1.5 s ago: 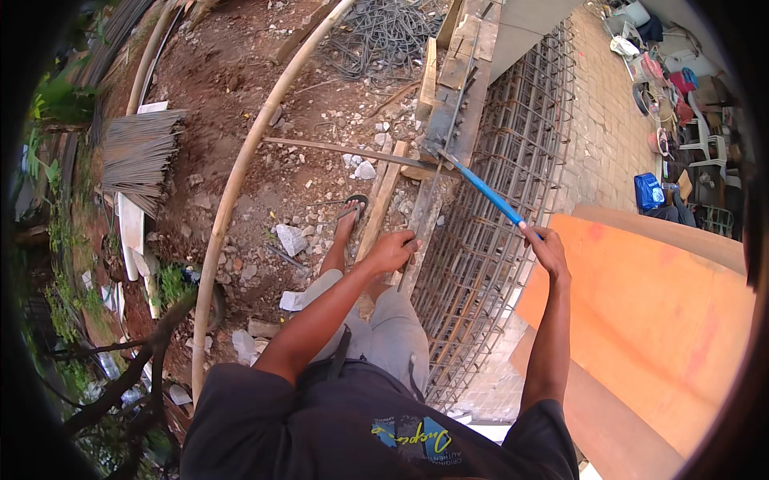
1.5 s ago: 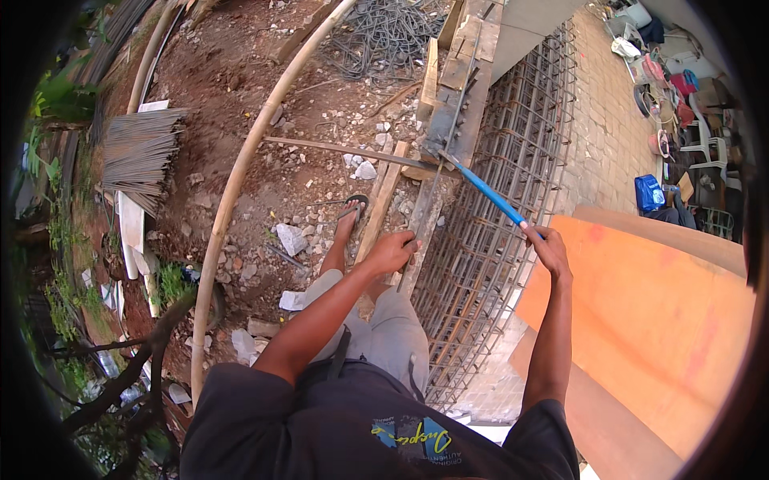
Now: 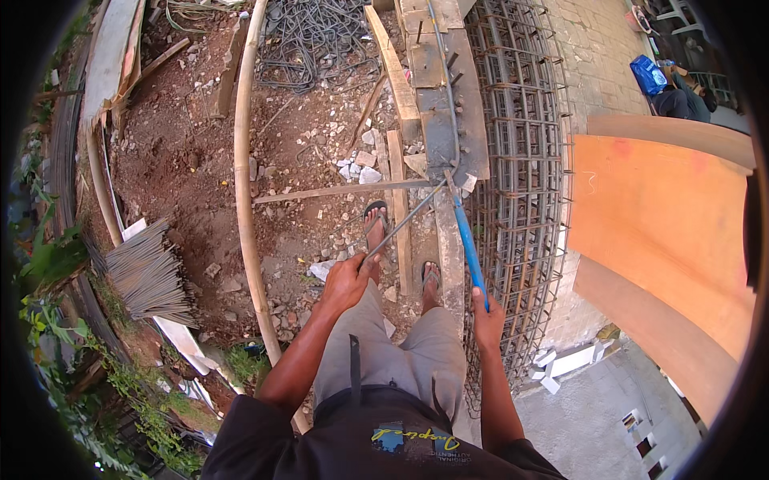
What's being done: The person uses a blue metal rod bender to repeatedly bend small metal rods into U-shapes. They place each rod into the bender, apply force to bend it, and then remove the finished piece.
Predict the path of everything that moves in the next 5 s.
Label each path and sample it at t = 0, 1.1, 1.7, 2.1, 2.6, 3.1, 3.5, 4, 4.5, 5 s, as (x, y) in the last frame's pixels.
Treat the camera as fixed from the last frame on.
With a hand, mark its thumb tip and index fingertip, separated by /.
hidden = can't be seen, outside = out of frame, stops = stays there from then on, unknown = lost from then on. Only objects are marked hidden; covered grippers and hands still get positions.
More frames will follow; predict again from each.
blue-handled metal rod bender: (467, 240) (419, 251) (424, 255) (597, 233) (516, 235) (492, 236) (486, 232) (491, 216) (509, 199) (511, 200)
bent steel rod: (458, 162) (463, 163) (458, 165) (565, 242) (460, 115) (453, 130) (452, 129) (445, 123) (440, 117) (440, 115)
left hand: (376, 258)/(362, 271) (324, 184)/(303, 181) (338, 195)/(325, 189) (235, 342)/(199, 328) (320, 148)/(302, 146) (342, 136)/(323, 136) (344, 127)/(323, 128) (362, 121)/(341, 123) (357, 119)/(332, 124) (357, 117)/(331, 121)
right hand: (476, 291)/(473, 309) (359, 299)/(365, 318) (395, 302)/(400, 319) (537, 273)/(552, 249) (484, 254)/(475, 256) (465, 246)/(456, 255) (461, 245)/(450, 253) (481, 260)/(483, 256) (546, 233)/(555, 234) (548, 233)/(560, 235)

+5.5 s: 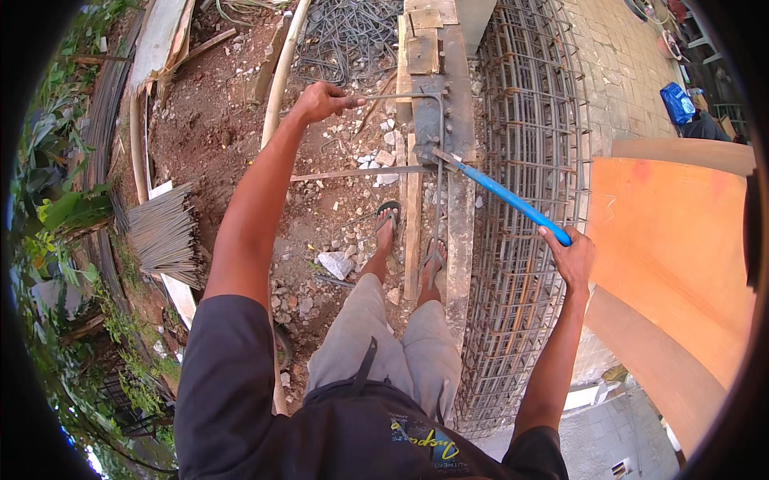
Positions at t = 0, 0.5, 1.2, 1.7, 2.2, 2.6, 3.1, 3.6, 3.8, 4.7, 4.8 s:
blue-handled metal rod bender: (506, 194) (473, 219) (480, 214) (478, 218) (448, 221) (439, 227) (443, 232) (434, 229) (424, 227) (419, 237) (416, 235)
bent steel rod: (441, 110) (434, 111) (439, 109) (437, 109) (420, 100) (435, 112) (434, 107) (442, 108) stops
left hand: (361, 103)/(343, 108) (355, 108)/(339, 119) (358, 102)/(337, 110) (358, 101)/(336, 109) (349, 95)/(335, 103) (379, 133)/(358, 81) (411, 180)/(398, 93) (409, 164)/(402, 95) (400, 157)/(408, 97) (396, 137)/(400, 123) (395, 143)/(400, 130)
right hand: (543, 230)/(566, 251) (494, 267)/(509, 282) (505, 262)/(519, 286) (501, 268)/(511, 284) (461, 274)/(474, 299) (447, 280)/(457, 304) (444, 297)/(453, 309) (419, 305)/(426, 316) (388, 301)/(390, 312) (343, 271)/(348, 285) (350, 274)/(353, 289)

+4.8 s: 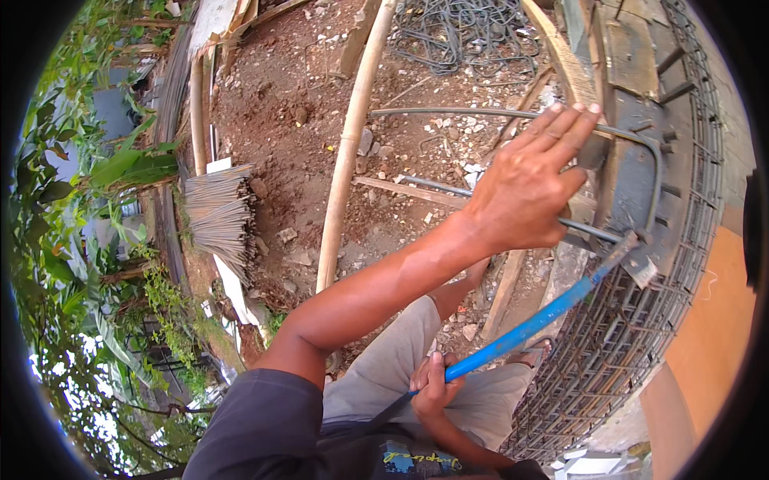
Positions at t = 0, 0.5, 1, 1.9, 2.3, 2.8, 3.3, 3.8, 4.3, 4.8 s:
blue-handled metal rod bender: (537, 322) (565, 325) (655, 370) (607, 374) (661, 318) (655, 301) (651, 307) (578, 322) (577, 334) (547, 316)
bent steel rod: (658, 166) (668, 200) (630, 47) (621, 46) (609, 40) (607, 37) (601, 28) (605, 26) (605, 28) (596, 116)
left hand: (562, 198)/(574, 177) (549, 244)/(554, 224) (566, 161)/(584, 168) (600, 23)/(579, 41) (587, 20)/(556, 31) (580, 15)/(566, 32) (572, 5)/(559, 24) (574, 2)/(563, 21) (576, 7)/(562, 23) outside/(557, 17)
right hand: (435, 355)/(434, 376) (494, 384)/(494, 400) (563, 420)/(556, 438) (583, 441)/(578, 450) (679, 380)/(676, 393) (679, 359)/(681, 357) (670, 363)/(674, 386) (561, 390)/(556, 416) (551, 410)/(552, 424) (524, 411)/(533, 426)

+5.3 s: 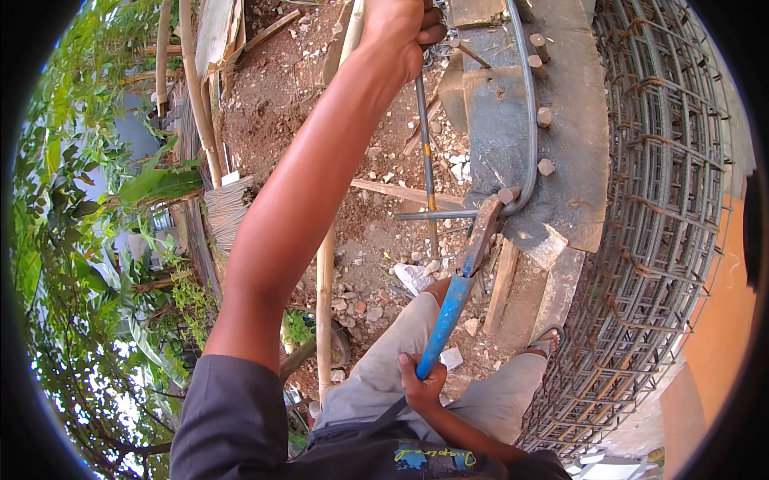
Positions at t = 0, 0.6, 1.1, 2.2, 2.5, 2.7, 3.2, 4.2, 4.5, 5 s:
blue-handled metal rod bender: (455, 298) (459, 262) (494, 297) (456, 268) (468, 295) (523, 357) (548, 388) (623, 330) (637, 313) (618, 315)
bent steel rod: (529, 78) (514, 15) (531, 16) (547, 45) (516, 14) (394, 4) (453, 99) (457, 96) (455, 85) (458, 80)
left hand: outside outside outside outside outside (271, 27)/(315, 18) (367, 164)/(375, 150) (394, 88)/(391, 112) (392, 81)/(387, 105) (418, 91)/(399, 93)
right hand: (404, 357)/(408, 381) (400, 315)/(401, 340) (439, 369)/(441, 387) (380, 310)/(378, 332) (406, 357)/(405, 374) (457, 409)/(451, 420) (467, 416)/(462, 426) (635, 420)/(640, 426) (660, 404)/(667, 403) (634, 404)/(637, 430)

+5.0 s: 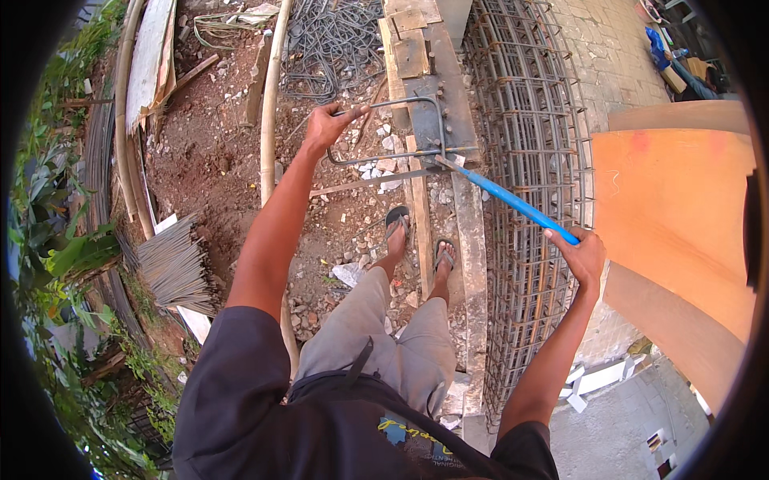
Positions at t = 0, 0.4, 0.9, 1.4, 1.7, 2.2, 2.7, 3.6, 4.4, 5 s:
blue-handled metal rod bender: (511, 199) (469, 225) (462, 235) (467, 235) (450, 232) (402, 243) (411, 232) (485, 276) (472, 282) (471, 282)
bent steel rod: (387, 104) (394, 104) (379, 101) (378, 98) (376, 97) (391, 103) (388, 112) (417, 95) (407, 71) (444, 92)
left hand: (368, 113)/(346, 117) (365, 112)/(343, 122) (358, 109)/(338, 120) (358, 110)/(335, 119) (358, 109)/(338, 122) (362, 111)/(341, 127) (353, 124)/(345, 127) (344, 113)/(352, 120) (372, 88)/(387, 93) (400, 41)/(402, 55)
right hand: (550, 236)/(568, 256) (487, 274)/(496, 298) (474, 295)/(485, 308) (483, 301)/(501, 310) (456, 312)/(473, 322) (356, 300)/(371, 317) (380, 287)/(386, 303) (446, 318)/(447, 328) (442, 318)/(443, 327) (441, 327)/(440, 338)

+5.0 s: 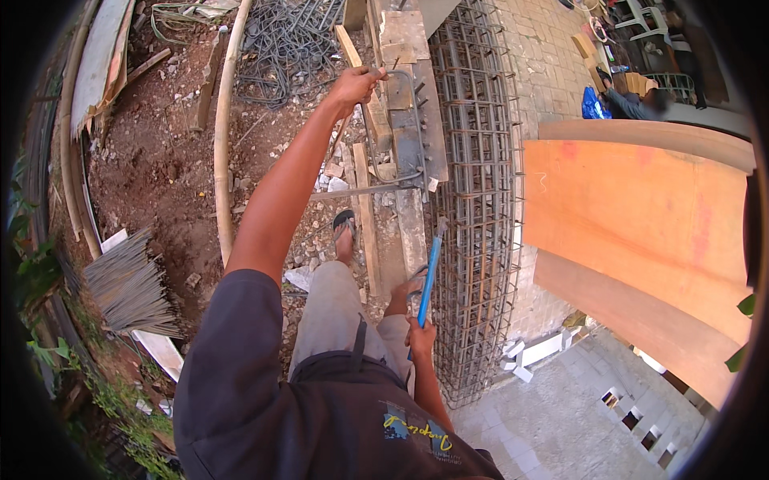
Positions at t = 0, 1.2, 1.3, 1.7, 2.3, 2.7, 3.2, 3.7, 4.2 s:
blue-handled metal rod bender: (430, 276) (474, 195) (475, 195) (468, 204) (416, 231) (434, 229) (416, 237) (386, 246) (329, 243)
bent steel rod: (418, 120) (403, 118) (403, 118) (402, 119) (391, 119) (390, 115) (388, 117) (386, 118) (373, 123)
left hand: (386, 70)/(384, 82) (377, 70)/(366, 79) (377, 70)/(366, 79) (376, 68)/(363, 79) (371, 62)/(355, 72) (373, 66)/(344, 70) (368, 61)/(356, 72) (366, 62)/(358, 73) (363, 61)/(352, 69)
right hand: (410, 316)/(410, 326) (513, 211)/(530, 217) (513, 212)/(529, 216) (508, 229)/(520, 237) (444, 268)/(457, 283) (459, 268)/(469, 279) (440, 292)/(456, 300) (406, 296)/(421, 305) (322, 281)/(331, 299)

